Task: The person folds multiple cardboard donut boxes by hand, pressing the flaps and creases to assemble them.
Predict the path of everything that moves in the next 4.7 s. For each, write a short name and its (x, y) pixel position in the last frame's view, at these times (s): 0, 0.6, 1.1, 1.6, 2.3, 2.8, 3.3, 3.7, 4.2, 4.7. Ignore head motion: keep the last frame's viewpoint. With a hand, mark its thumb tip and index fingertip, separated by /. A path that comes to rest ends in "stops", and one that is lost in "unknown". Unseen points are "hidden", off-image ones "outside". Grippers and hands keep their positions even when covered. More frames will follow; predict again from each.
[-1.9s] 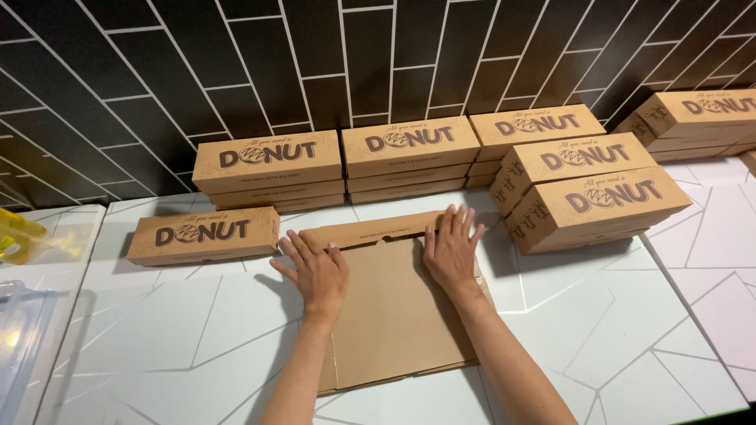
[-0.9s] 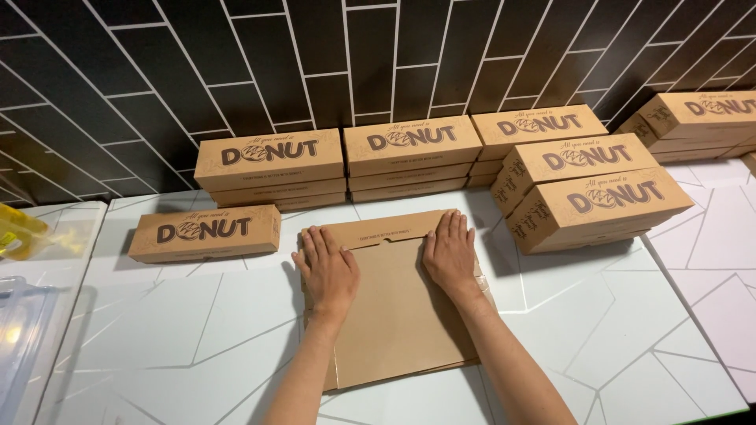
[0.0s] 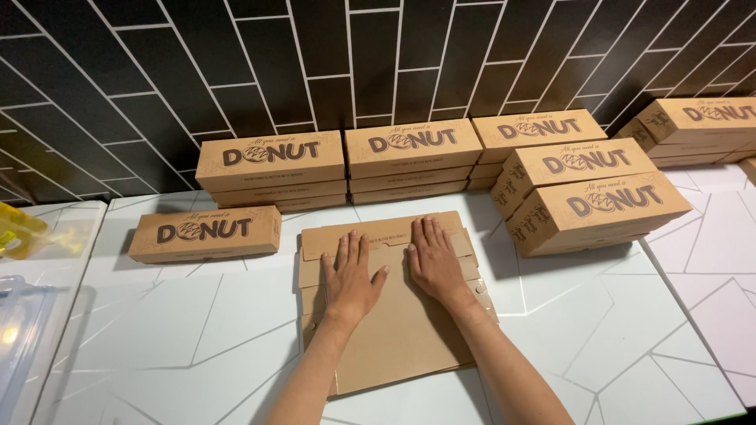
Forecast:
left hand: (382, 265)/(365, 238) (359, 253)/(329, 234) (394, 259)/(383, 237) (356, 251)/(342, 230) (375, 261)/(372, 237) (345, 252)/(321, 235) (379, 261)/(380, 238) (350, 250)/(324, 235) (381, 262)/(377, 235) (352, 250)/(332, 234)
right hand: (409, 247)/(414, 223) (398, 253)/(403, 226) (388, 260)/(391, 228) (426, 234)/(443, 216) (384, 264)/(385, 237) (419, 234)/(444, 219) (385, 264)/(383, 237) (421, 234)/(441, 218) (384, 265)/(380, 238) (416, 235)/(430, 219)

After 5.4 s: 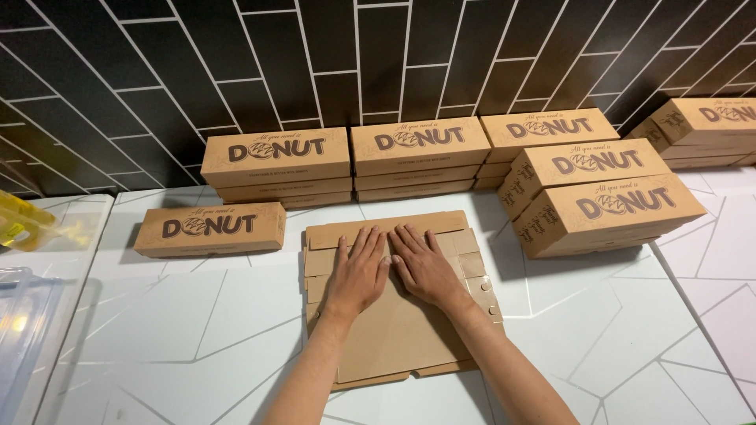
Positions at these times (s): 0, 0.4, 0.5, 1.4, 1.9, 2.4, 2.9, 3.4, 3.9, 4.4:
flat cardboard donut box blank: (397, 297) (397, 297) (397, 297) (397, 297) (396, 297) (396, 297) (394, 296) (395, 291) (393, 283) (393, 276)
left hand: (390, 259)/(386, 235) (360, 245)/(338, 229) (356, 244)/(328, 230) (369, 249)/(358, 229) (372, 249)/(354, 222) (378, 255)/(370, 233) (399, 292)/(394, 266) (397, 314)/(389, 301) (415, 322)/(405, 284) (394, 282)/(378, 249)
right hand: (393, 261)/(389, 236) (425, 233)/(440, 217) (430, 231)/(454, 217) (409, 241)/(417, 222) (414, 239)/(423, 215) (404, 250)/(403, 228) (422, 234)/(418, 221) (438, 243)/(430, 229) (435, 321)/(426, 287) (400, 273)/(404, 243)

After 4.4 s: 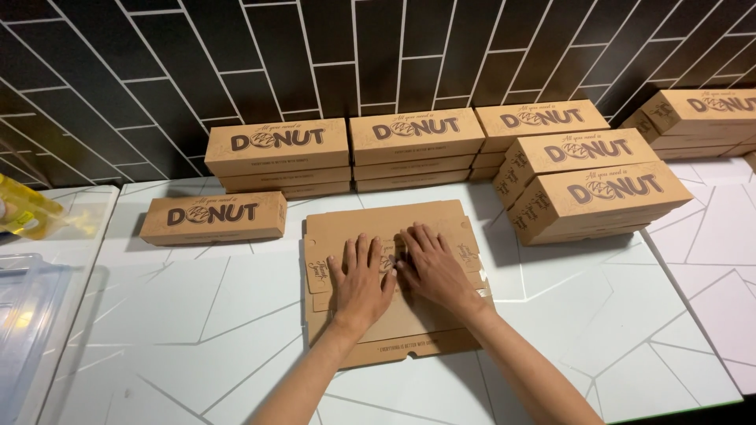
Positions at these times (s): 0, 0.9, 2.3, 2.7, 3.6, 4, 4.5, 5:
left hand: (392, 274)/(376, 242) (384, 258)/(376, 230) (358, 249)/(335, 225) (358, 248)/(346, 225) (360, 247)/(353, 226) stops
right hand: (397, 265)/(402, 236) (394, 236)/(400, 234) (432, 235)/(449, 212) stops

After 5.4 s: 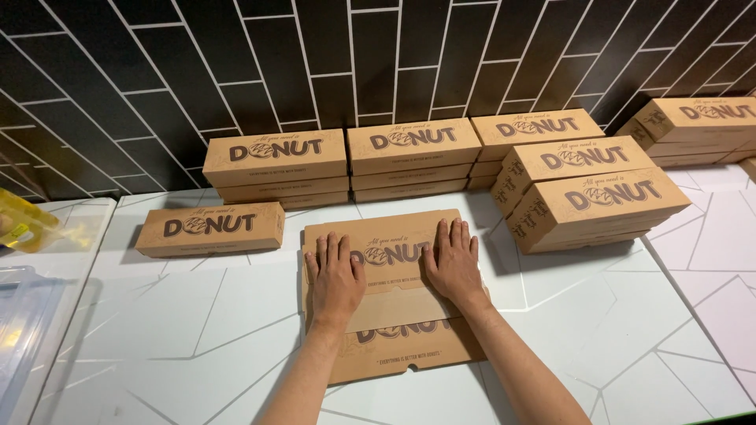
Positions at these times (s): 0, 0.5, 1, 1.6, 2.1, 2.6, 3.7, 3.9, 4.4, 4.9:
left hand: (354, 259)/(347, 239) (355, 260)/(348, 239) (355, 259)/(349, 236) (363, 263)/(363, 239) (377, 272)/(369, 242) (369, 270)/(359, 243) (388, 270)/(389, 244) (371, 272)/(368, 246) (388, 270)/(379, 242) (350, 271)/(344, 243)
right hand: (426, 245)/(442, 224) (427, 245)/(443, 224) (426, 244)/(443, 221) (393, 272)/(393, 241) (391, 275)/(390, 241) (410, 260)/(415, 234) (400, 271)/(398, 243) (416, 266)/(417, 239) (399, 264)/(401, 233) (417, 265)/(423, 233)

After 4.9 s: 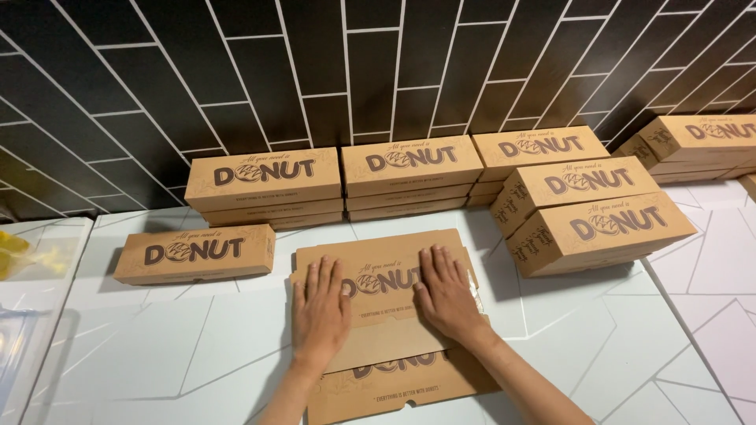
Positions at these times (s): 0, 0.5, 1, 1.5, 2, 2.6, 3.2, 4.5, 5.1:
left hand: (345, 291)/(338, 260) (364, 288)/(351, 256) (339, 295)/(330, 263) (360, 288)/(352, 260) (336, 290)/(330, 262) (372, 286)/(367, 258) (303, 290)/(292, 267) (369, 289)/(363, 259) (339, 331)/(308, 272)
right hand: (416, 284)/(422, 250) (386, 289)/(388, 252) (411, 281)/(417, 247) (385, 284)/(388, 252) (409, 278)/(414, 249) (371, 290)/(369, 258) (433, 269)/(447, 243) (370, 290)/(369, 256) (430, 321)/(435, 249)

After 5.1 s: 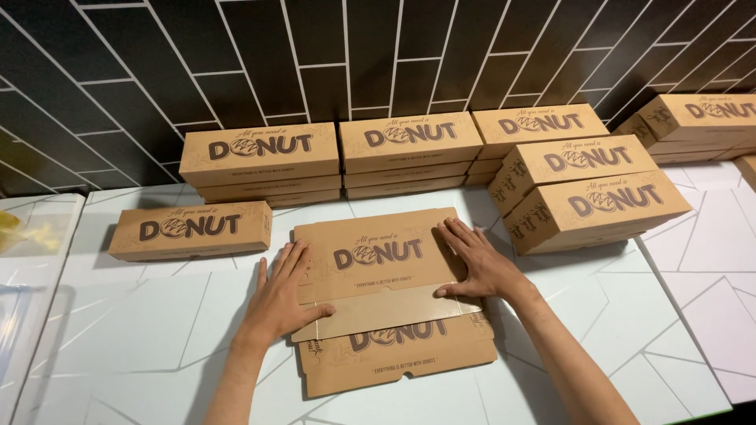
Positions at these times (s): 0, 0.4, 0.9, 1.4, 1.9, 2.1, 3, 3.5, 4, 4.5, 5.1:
flat cardboard donut box blank: (383, 272) (382, 273) (381, 268) (378, 262) (377, 253) (378, 253) (375, 249) (371, 232) (370, 227) stops
left hand: (341, 306)/(310, 249) (326, 275)/(311, 247) (357, 277)/(355, 252) (397, 337)/(385, 294) (386, 299)/(384, 282) (386, 296)/(387, 274) (384, 304)/(384, 304) (384, 275)/(382, 265) (381, 286)/(376, 252) (341, 282)/(316, 253) (345, 279)/(336, 248)
right hand: (432, 297)/(437, 227) (438, 259)/(437, 226) (447, 216)/(460, 185) (439, 247)/(436, 218) (435, 292)/(425, 271) (432, 290)/(421, 263) (440, 193)/(443, 187) (440, 178)/(443, 164) (382, 283)/(379, 247) (425, 262)/(442, 228) (409, 267)/(411, 233)

